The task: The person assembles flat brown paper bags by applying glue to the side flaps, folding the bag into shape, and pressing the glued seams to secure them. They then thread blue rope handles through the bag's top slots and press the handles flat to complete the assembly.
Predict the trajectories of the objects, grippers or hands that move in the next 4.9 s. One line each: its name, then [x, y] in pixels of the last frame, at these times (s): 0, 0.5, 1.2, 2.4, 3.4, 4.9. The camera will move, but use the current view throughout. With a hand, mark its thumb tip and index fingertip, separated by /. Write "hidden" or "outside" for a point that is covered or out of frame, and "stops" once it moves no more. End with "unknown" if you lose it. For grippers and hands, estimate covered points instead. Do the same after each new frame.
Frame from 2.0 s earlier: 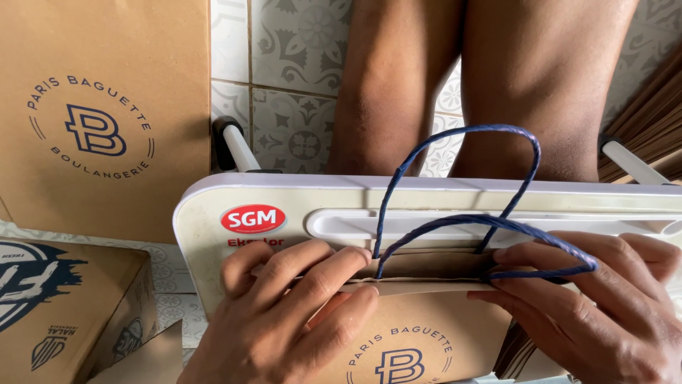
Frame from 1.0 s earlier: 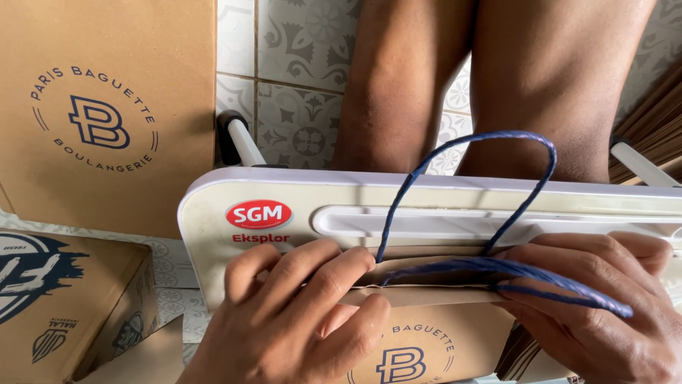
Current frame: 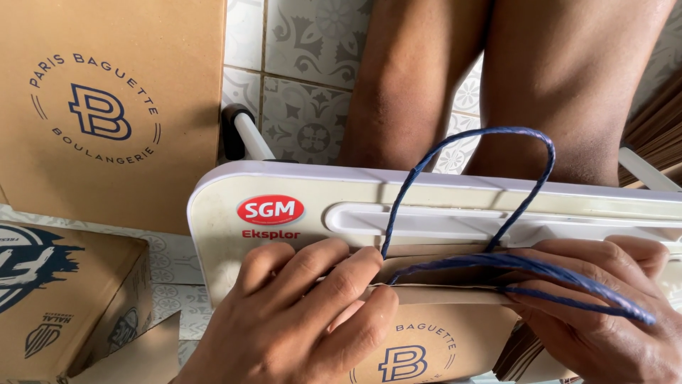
brown paper bag with blue rope handles: [405, 357] [402, 357] [398, 351] [436, 321] [444, 309] [441, 365]
left hand: [374, 293]/[377, 301] [349, 283]/[371, 294] [366, 283]/[371, 281] [371, 263]/[385, 252] [393, 262]/[392, 247] [396, 289]/[410, 261]
right hand: [507, 303]/[509, 284] [509, 301]/[509, 285] [496, 278]/[525, 271] [515, 306]/[528, 259] [569, 162]/[569, 142] [611, 220]/[646, 193]

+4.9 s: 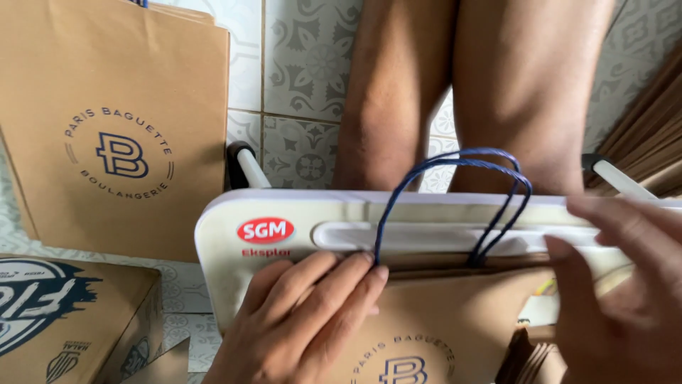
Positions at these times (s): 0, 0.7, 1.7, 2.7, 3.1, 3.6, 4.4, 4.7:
brown paper bag with blue rope handles: [410, 361] outside outside outside outside stops
left hand: [373, 297]/[380, 271] [362, 307]/[396, 283] [420, 362]/[414, 332] [406, 367]/[392, 339] [397, 355]/[391, 316] [397, 362]/[380, 319] [407, 358]/[403, 315] [411, 356]/[404, 308]
right hand: [558, 228]/[581, 203] [448, 318]/[448, 300] [423, 358]/[444, 348] outside/[415, 372] [378, 374]/[397, 335] [426, 363]/[471, 330] [426, 353]/[469, 337] [421, 360]/[454, 337]

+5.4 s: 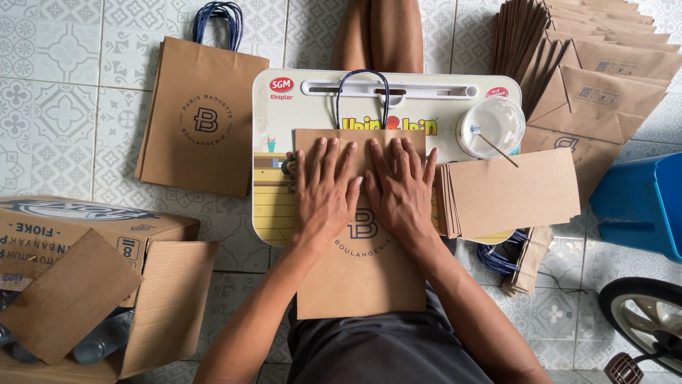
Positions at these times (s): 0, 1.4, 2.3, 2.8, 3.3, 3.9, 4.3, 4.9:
left hand: [362, 178]/[355, 145] [362, 176]/[349, 143] [358, 177]/[349, 141] [357, 175]/[347, 140] [354, 176]/[346, 147] [355, 178]/[346, 145] [328, 173]/[325, 148] [335, 163]/[336, 142]
right hand: [367, 173]/[372, 144] [363, 170]/[366, 139] [364, 162]/[359, 146] [374, 163]/[371, 148] [347, 165]/[348, 146] [377, 165]/[372, 148] stops

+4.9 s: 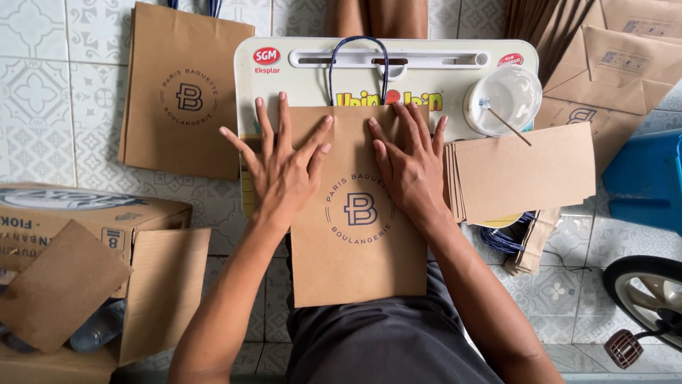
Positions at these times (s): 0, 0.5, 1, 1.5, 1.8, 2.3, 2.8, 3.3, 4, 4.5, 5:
brown paper bag with blue rope handles: [359, 207] [359, 206] [359, 207] [360, 211] [359, 219] [357, 224] [356, 228] [357, 229] [354, 219] [325, 197] [220, 249]
left hand: [329, 143]/[329, 119] [327, 142]/[332, 118] [329, 140]/[326, 124] [324, 147]/[321, 121] [324, 178]/[332, 169] [324, 177]/[330, 184] [331, 192]/[343, 170] [339, 196]/[348, 197] [326, 174]/[289, 129] [243, 211]/[263, 191] [139, 261]/[206, 270]
right hand: [377, 143]/[369, 123] [379, 154]/[392, 126] [390, 140]/[395, 128] [399, 134]/[406, 113] [419, 164]/[414, 158] [425, 169]/[415, 174] [416, 172]/[412, 167] [387, 190]/[387, 190] [381, 149]/[385, 140] [344, 110]/[340, 110] [245, 172]/[241, 164]

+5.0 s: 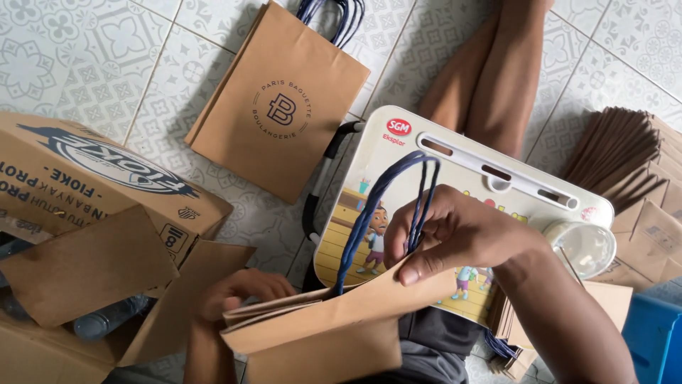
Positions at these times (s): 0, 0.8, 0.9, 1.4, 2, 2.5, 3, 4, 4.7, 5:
brown paper bag with blue rope handles: [336, 331] [277, 67] [272, 75] [276, 100] [280, 111] [296, 92] [324, 119] [288, 119] [273, 110] [270, 95]
stack of brown paper bags with blue handles: [280, 108] [280, 108] [280, 108] [280, 108] [280, 109] [278, 75] [309, 104] [276, 107] [271, 101] [267, 79]
left hand: [234, 302]/[278, 319] [248, 132]/[226, 130] [250, 131]/[215, 129] [251, 145]/[213, 166] [257, 145]/[221, 153] [244, 166]/[208, 160] [259, 167]/[265, 157] [246, 161]/[232, 151] [245, 144]/[226, 150] [252, 124]/[214, 151]
right hand: [407, 281]/[399, 267] outside outside [334, 32]/outside [328, 33]/[311, 7] outside [352, 10]/[363, 10] outside [340, 13]/outside [323, 43]/[356, 58]

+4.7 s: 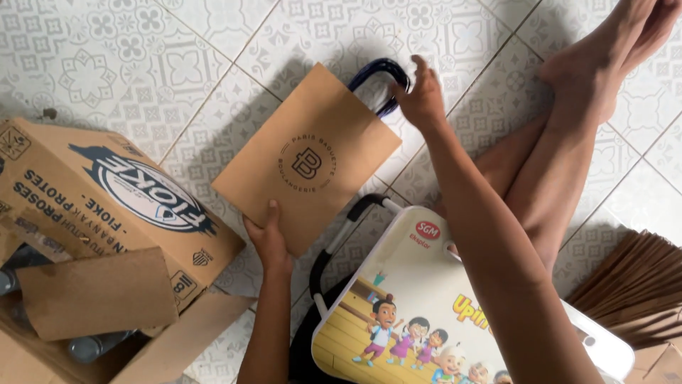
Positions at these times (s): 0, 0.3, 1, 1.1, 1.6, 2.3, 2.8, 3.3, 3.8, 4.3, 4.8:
brown paper bag with blue rope handles: [307, 162] [308, 163] [322, 172] stops
stack of brown paper bags with blue handles: [307, 162] [308, 163] [322, 172] stops
flat brown paper bag without handles: outside outside outside outside outside outside outside outside [476, 338] stops
left hand: [272, 201]/[253, 196] [284, 195]/[242, 204] [341, 233]/[349, 225] [408, 262]/[418, 260] outside [652, 358]/outside outside outside outside outside outside
right hand: [393, 84]/[413, 57] [370, 116]/[399, 131] [503, 199]/[507, 166] [586, 307]/[590, 257] outside outside outside outside [603, 331]/[613, 309] [603, 351]/[647, 325] outside

